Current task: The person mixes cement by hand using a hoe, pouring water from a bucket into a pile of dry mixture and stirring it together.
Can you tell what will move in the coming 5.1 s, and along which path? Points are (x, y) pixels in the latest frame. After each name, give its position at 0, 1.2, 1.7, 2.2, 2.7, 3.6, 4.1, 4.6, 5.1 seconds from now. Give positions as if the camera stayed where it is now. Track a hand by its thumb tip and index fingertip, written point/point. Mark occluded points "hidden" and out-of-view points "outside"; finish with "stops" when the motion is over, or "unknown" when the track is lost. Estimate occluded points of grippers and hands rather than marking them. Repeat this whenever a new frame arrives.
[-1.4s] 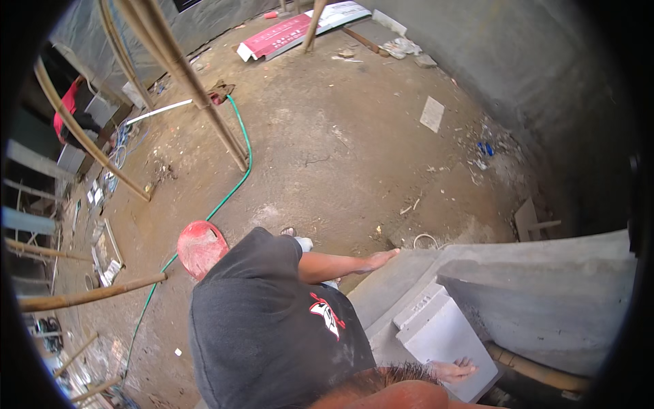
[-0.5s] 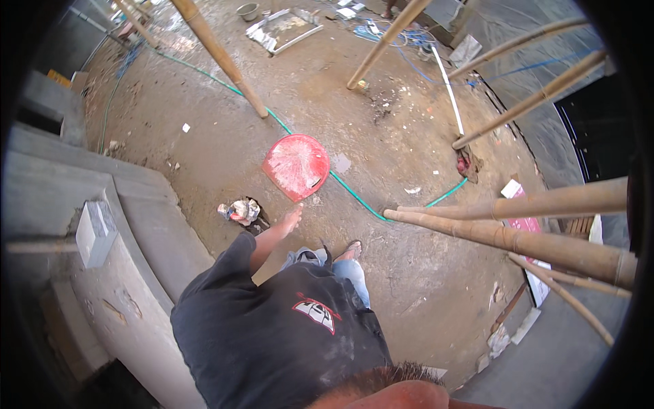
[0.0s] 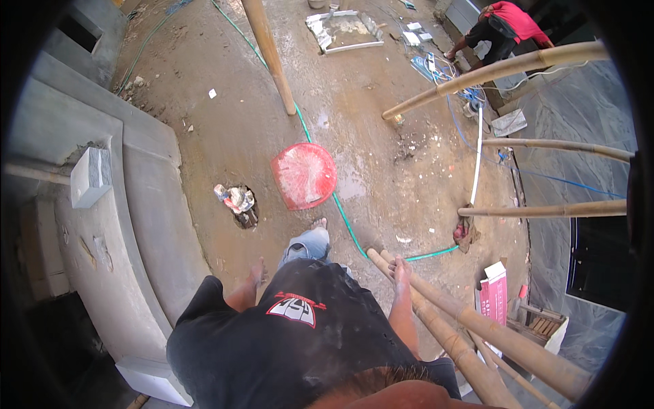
grey cement-stained bucket with wire handle: (317, 3) (317, 3) (317, 3) (317, 3) (317, 3) (318, 3) (322, 10) outside outside
left hand: (260, 254)/(264, 263) (318, 143)/(327, 149) (287, 29)/(290, 36) (256, 25)/(261, 26) (243, 4)/(246, 6) outside outside outside outside
right hand: (399, 257)/(394, 259) (402, 55)/(401, 60) (384, 47)/(384, 52) outside/(331, 2) outside outside outside outside outside

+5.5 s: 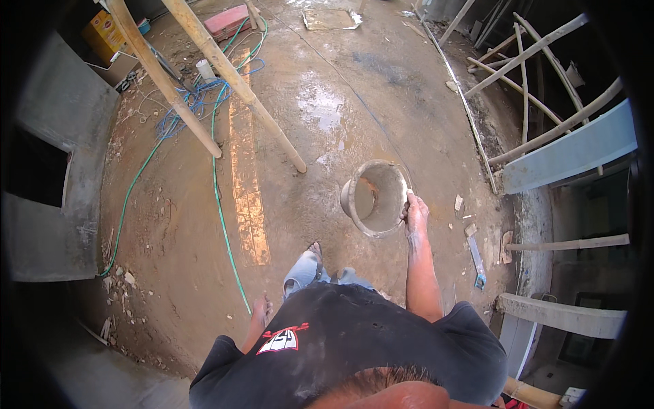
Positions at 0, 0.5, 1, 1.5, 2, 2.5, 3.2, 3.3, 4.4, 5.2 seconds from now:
grey cement-stained bucket with wire handle: (377, 198) (433, 209) (441, 140) (418, 34) outside outside outside outside outside outside
left hand: (264, 290)/(268, 298) (258, 220)/(262, 227) (312, 169)/(315, 177) (342, 44)/(341, 52) outside outside outside outside outside outside
right hand: (410, 191)/(409, 201) (452, 183)/(449, 193) (461, 117)/(459, 121) (427, 13)/(427, 17) outside outside outside outside outside outside

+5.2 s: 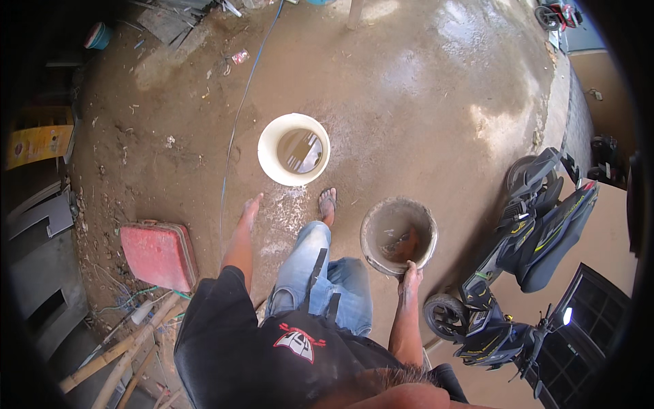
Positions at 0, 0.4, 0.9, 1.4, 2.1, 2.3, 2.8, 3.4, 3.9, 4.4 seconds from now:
grey cement-stained bucket with wire handle: (399, 236) (377, 205) (382, 181) (392, 178) (379, 178) (374, 177) (370, 173) (365, 175) stops
white paint bucket with blue and yellow label: (293, 149) (289, 158) (312, 157) (360, 154) (370, 153) (370, 150) (371, 147) (376, 145) stops
left hand: (263, 196)/(255, 199) (260, 163)/(247, 171) (284, 169)/(280, 168) (339, 161)/(326, 157) (373, 185)/(354, 174) (372, 185)/(352, 173) (369, 187)/(351, 175) (369, 185)/(351, 173) (368, 184)/(349, 173) (364, 183)/(346, 172)
right hand: (410, 264)/(414, 259) (395, 222)/(397, 217) (397, 193)/(398, 190) (398, 193)/(399, 191) (379, 191)/(385, 187) (373, 189)/(378, 186) (370, 185)/(374, 181) (364, 188)/(368, 183) stops

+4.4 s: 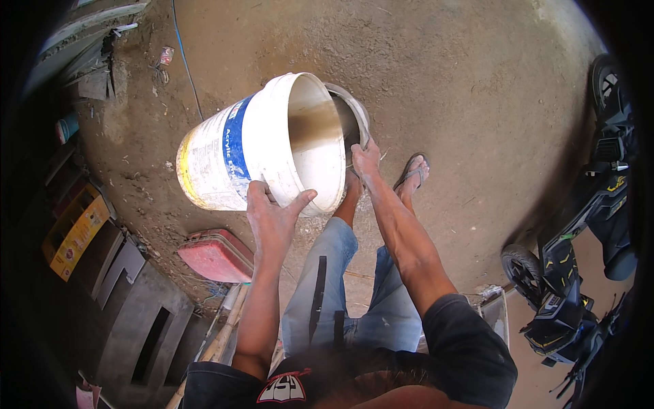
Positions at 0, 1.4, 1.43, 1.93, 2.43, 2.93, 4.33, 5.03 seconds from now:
grey cement-stained bucket with wire handle: (349, 123) (388, 117) (385, 117) (385, 127) (485, 233) (509, 312) (363, 319) (382, 296)
left hand: (312, 196)/(272, 192) (253, 203)/(256, 194) (254, 205)/(257, 196) (247, 220)/(253, 219) (242, 234)/(249, 235) (279, 134)/(277, 123) (542, 249)/(535, 204) (553, 283)/(555, 269)
right hand: (355, 145)/(361, 131) (417, 136)/(421, 125) (415, 135)/(418, 124) (386, 131)/(383, 146) (480, 217)/(464, 218) (514, 299)/(500, 293) (353, 323)/(352, 322) (372, 301)/(372, 296)

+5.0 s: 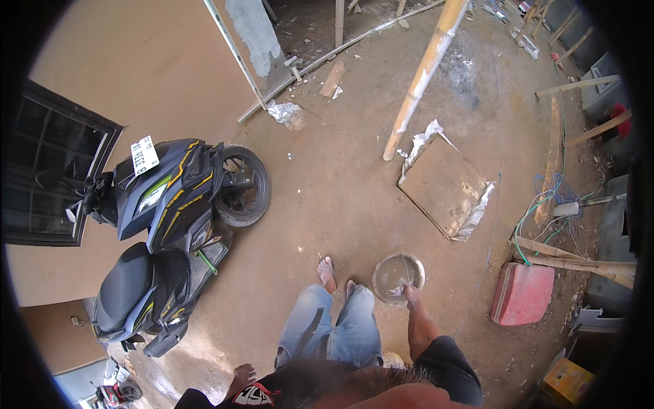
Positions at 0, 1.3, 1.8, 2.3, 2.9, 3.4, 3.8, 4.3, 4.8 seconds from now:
grey cement-stained bucket with wire handle: (398, 278) (401, 259) stops
left hand: (250, 362)/(251, 363) (258, 267)/(260, 270) (252, 103)/(255, 106) (280, 62)/(283, 66) outside outside outside outside outside
right hand: (407, 284)/(404, 287) (387, 218)/(390, 221) (380, 109)/(380, 115) (378, 38)/(378, 43) outside outside outside outside outside

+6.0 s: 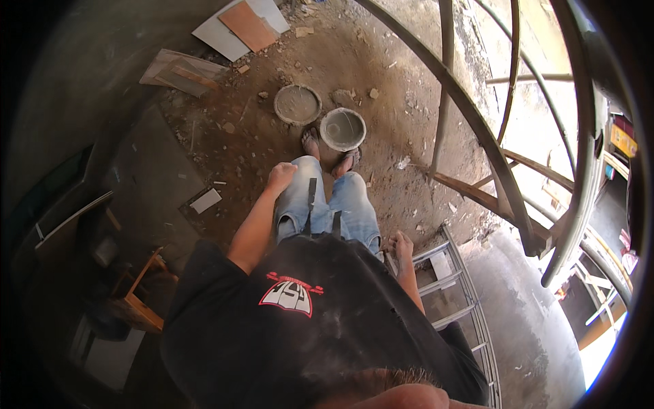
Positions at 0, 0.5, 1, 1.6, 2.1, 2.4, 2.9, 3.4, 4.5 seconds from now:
dark mortar-coated bucket of wet cement: (297, 104) (297, 104) (297, 105) (288, 119) (272, 151) (301, 169) (423, 246) (476, 288) (541, 265)
left hand: (293, 166)/(290, 168) (310, 126)/(294, 124) (291, 106)/(291, 114) (276, 120)/(273, 132) (264, 137)/(261, 156) (292, 157)/(282, 179) (451, 248)/(432, 249) (495, 289)/(488, 287) (548, 270)/(545, 267)
right hand: (397, 233)/(393, 233) (362, 164)/(363, 165) (358, 156)/(361, 156) (378, 194)/(378, 196) (371, 232)/(367, 232) (384, 241)/(381, 237) (381, 279)/(378, 277) (361, 293)/(361, 292) (477, 281)/(476, 279)

